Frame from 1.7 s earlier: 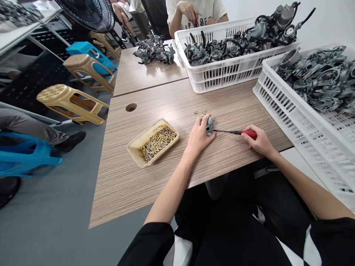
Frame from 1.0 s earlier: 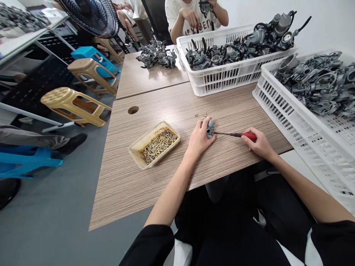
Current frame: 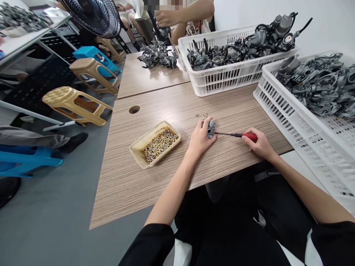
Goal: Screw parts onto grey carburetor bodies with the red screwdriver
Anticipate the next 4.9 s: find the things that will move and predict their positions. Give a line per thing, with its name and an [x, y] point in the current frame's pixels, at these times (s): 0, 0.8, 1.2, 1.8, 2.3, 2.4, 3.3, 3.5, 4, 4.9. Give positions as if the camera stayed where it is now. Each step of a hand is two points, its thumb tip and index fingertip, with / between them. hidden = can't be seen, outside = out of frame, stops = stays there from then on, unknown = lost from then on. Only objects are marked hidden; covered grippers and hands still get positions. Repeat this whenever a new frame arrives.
red-handled screwdriver: [242, 135] [242, 135] [242, 135] [242, 135] [241, 135] [241, 136] [241, 136] [248, 130] [243, 122] [238, 109]
grey carburetor body: [211, 129] [211, 129] [211, 129] [211, 129] [211, 129] [210, 129] [210, 128] [208, 126] [205, 126] [266, 138]
left hand: [214, 135]/[213, 117] [214, 135]/[213, 118] [214, 135]/[213, 118] [214, 135]/[213, 117] [213, 135]/[212, 117] [212, 135]/[212, 118] [212, 135]/[212, 118] [212, 134]/[210, 116] [206, 121]/[206, 121] [210, 123]/[214, 125]
right hand: [240, 137]/[246, 138] [240, 137]/[246, 138] [240, 137]/[245, 138] [240, 137]/[245, 138] [240, 136]/[244, 139] [240, 138]/[244, 138] [243, 136]/[247, 138] [250, 130]/[252, 133] [240, 130]/[243, 118] [256, 146]/[273, 123]

